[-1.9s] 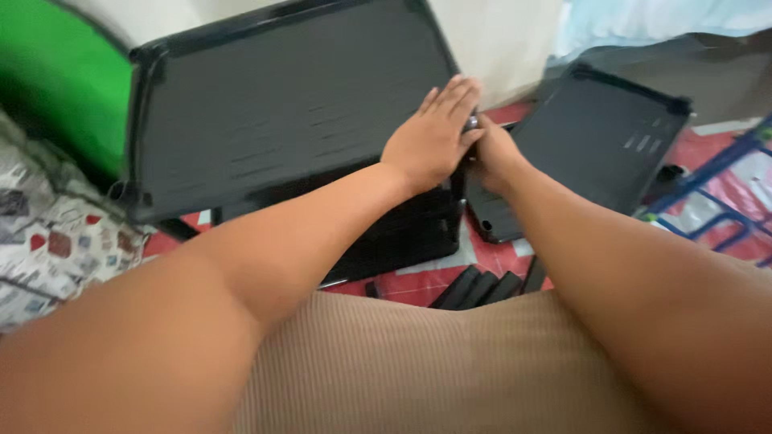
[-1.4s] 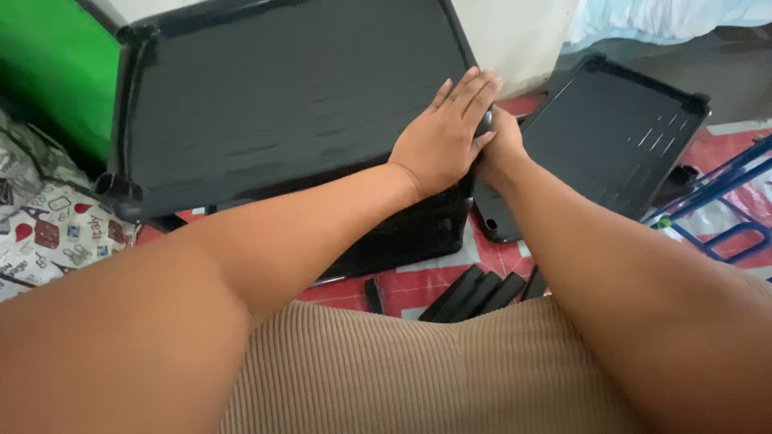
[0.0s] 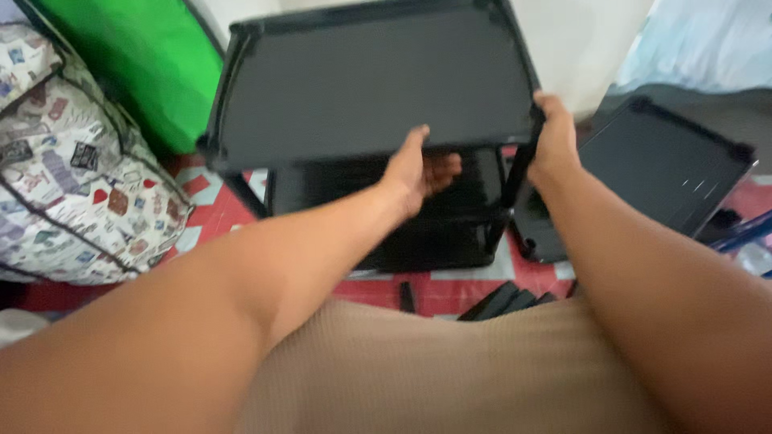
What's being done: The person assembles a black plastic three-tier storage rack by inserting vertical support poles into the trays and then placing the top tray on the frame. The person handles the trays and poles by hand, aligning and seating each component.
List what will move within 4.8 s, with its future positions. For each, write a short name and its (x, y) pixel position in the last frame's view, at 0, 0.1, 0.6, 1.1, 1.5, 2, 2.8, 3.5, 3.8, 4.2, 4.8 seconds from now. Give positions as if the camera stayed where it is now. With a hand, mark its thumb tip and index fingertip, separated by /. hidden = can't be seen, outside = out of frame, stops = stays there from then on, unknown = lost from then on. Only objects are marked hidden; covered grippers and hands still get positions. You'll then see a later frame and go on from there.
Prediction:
black plastic tray: (567, 221) (567, 221) (567, 221) (567, 221) (567, 221) (567, 221) (638, 186) (636, 217) (659, 209) (658, 207) (672, 196)
black plastic tray: (657, 169) (657, 169) (657, 169) (657, 169) (657, 169) (657, 169) (689, 161) (669, 171) (681, 182) (689, 185) (704, 179)
left hand: (422, 128)/(447, 148) (422, 119)/(444, 138) (424, 131)/(454, 153) (507, 246)/(488, 251) (516, 250)/(517, 243) (532, 259)/(528, 222) (539, 251)/(529, 230) (495, 240)/(491, 215) (507, 231)/(502, 204) (510, 223)/(505, 195) (527, 216)/(524, 181)
right hand: (541, 98)/(519, 108) (545, 87)/(526, 96) (544, 97)/(525, 106) (608, 149)/(578, 160) (575, 249)/(570, 256) (576, 246)/(571, 265) (592, 235)/(591, 242) (579, 203)/(570, 203) (600, 179)/(586, 174) (611, 184)/(609, 185) (631, 174)/(627, 170)

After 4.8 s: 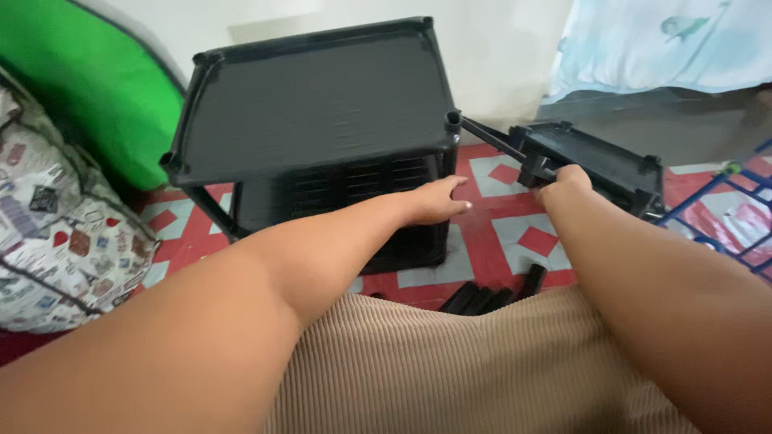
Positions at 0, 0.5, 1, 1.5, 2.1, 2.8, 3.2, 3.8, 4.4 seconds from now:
black plastic tray: (561, 169) (550, 149) (506, 124) (504, 111) (510, 116) (509, 100) (505, 81) (469, 96) (461, 99)
black plastic tray: (597, 159) (604, 151) (617, 179) stops
left hand: (466, 208)/(463, 178) (478, 191)/(468, 150) (509, 138)/(497, 120) (518, 114)/(504, 106) (544, 120)/(509, 99) (533, 112)/(506, 89) (516, 98)/(495, 69) (447, 64)/(454, 73) (401, 115)/(399, 127)
right hand: (557, 167)/(554, 165) (550, 164)/(542, 154) (534, 150)/(522, 136) (533, 140)/(524, 126) (538, 162)/(520, 147) (533, 162)/(526, 148) (522, 151)/(512, 132) (506, 162)/(498, 148) (494, 154)/(486, 142)

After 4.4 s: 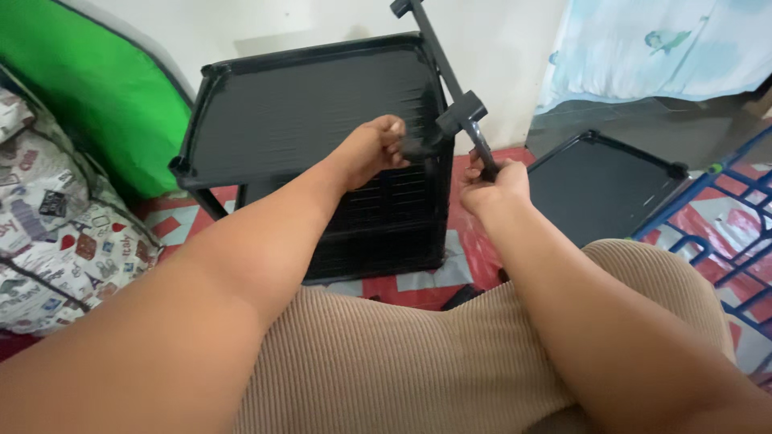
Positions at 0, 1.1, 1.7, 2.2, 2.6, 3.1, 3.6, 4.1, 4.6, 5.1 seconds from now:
black plastic tray: (458, 108) (501, 122) (499, 119) (476, 105) (457, 96) (451, 91) (452, 99) (435, 102) (374, 116) (370, 120)
left hand: (401, 122)/(400, 134) (482, 60)/(491, 65) (459, 194)/(457, 193) (331, 240)/(328, 248) (316, 265)/(328, 256) (332, 252)/(324, 239) (249, 68)/(323, 92) (304, 136)/(289, 127) (225, 143)/(230, 146) (220, 156)/(228, 163)
right hand: (491, 160)/(482, 149) (540, 161)/(535, 158) (536, 157)/(533, 152) (498, 154)/(490, 141) (490, 151)/(479, 137) (477, 148)/(467, 133) (444, 140)/(438, 141) (383, 157)/(382, 165) (506, 123)/(505, 124) (508, 144)/(502, 126)

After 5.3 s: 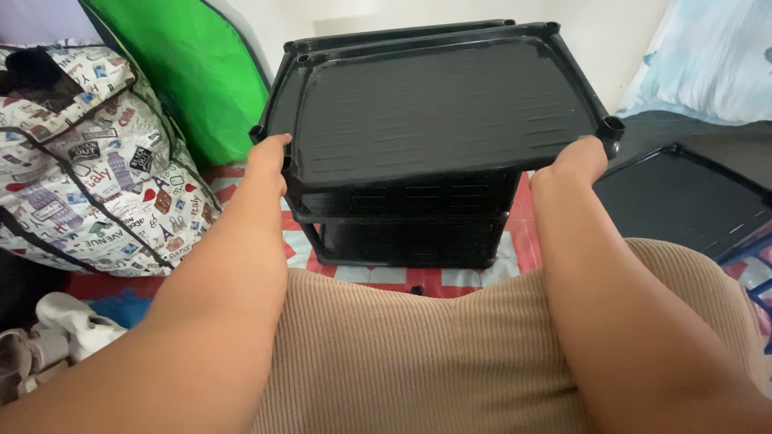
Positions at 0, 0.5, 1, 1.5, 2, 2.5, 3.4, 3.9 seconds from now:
black plastic tiered rack: (396, 183) (392, 181) (397, 183) (399, 184) (415, 191) (407, 201) (418, 161) (418, 161)
black plastic tray: (440, 106) (437, 110) (439, 108) (448, 105) (468, 106) (455, 112) (450, 79) (453, 88)
left hand: (288, 134)/(286, 143) (269, 146)/(284, 150) (284, 142)/(287, 151) (286, 140)/(302, 143) (304, 153)/(326, 156) (281, 137)/(327, 199) (307, 121)/(312, 134) (312, 119)/(316, 126)
right hand: (581, 141)/(577, 127) (536, 139)/(526, 134) (516, 146)/(510, 142) (539, 132)/(537, 134) (534, 132)/(537, 138) (523, 143)/(518, 149) (504, 105)/(496, 107) (505, 122)/(500, 123)

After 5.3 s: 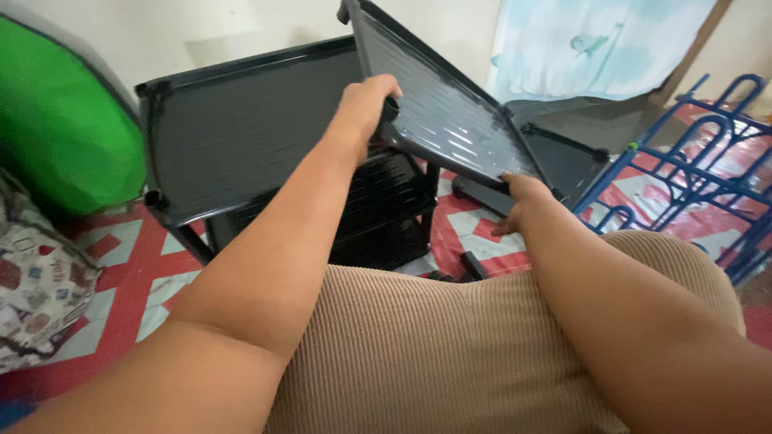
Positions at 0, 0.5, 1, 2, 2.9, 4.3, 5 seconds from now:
black plastic tiered rack: (289, 163) (289, 163) (289, 163) (291, 156) (267, 159) (276, 169) (276, 169)
black plastic tray: (444, 111) (473, 127) (476, 137) (466, 137) (410, 154) (404, 147) (406, 155)
left hand: (396, 86)/(399, 101) (460, 113)/(450, 127) (478, 106)/(467, 130) (365, 122)/(362, 121) (328, 141)/(328, 141) (375, 171)/(383, 172) (367, 262)/(372, 260)
right hand: (502, 174)/(507, 191) (485, 207)/(481, 205) (477, 203)/(476, 198) (477, 192)/(477, 191) (427, 194)/(425, 193) (406, 191)/(412, 187) (407, 254)/(410, 258)

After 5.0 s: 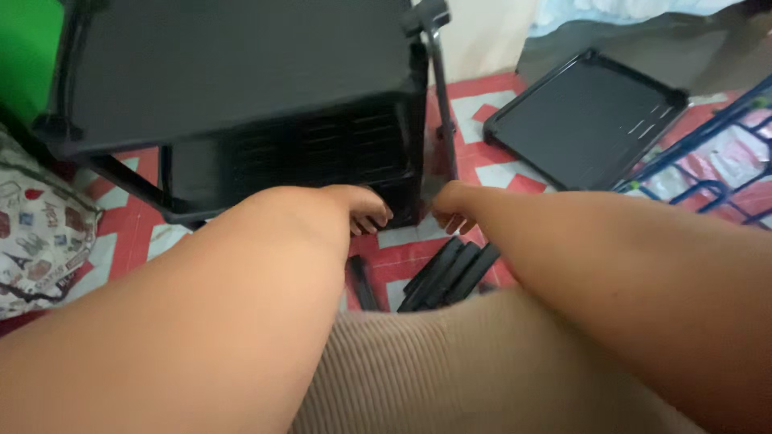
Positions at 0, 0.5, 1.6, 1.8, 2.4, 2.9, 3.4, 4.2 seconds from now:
black support pole: (362, 285) (362, 285) (381, 301) (385, 303) (400, 273) (323, 281) (206, 210) (321, 98)
black support pole: (432, 268) (432, 268) (431, 245) (445, 236) (450, 207) (407, 217) (290, 86) (302, 11)
left hand: (383, 222)/(391, 219) (369, 279)/(374, 271) (378, 275)/(385, 270) (392, 270)/(400, 266) (407, 241)/(423, 241) (358, 212)/(384, 207) (252, 104)/(257, 120) outside
right hand: (432, 215)/(434, 219) (448, 274)/(446, 271) (468, 245)/(463, 239) (470, 227)/(474, 216) (474, 191)/(475, 184) (404, 172)/(395, 169) (347, 43)/(342, 32) (425, 89)/(449, 48)

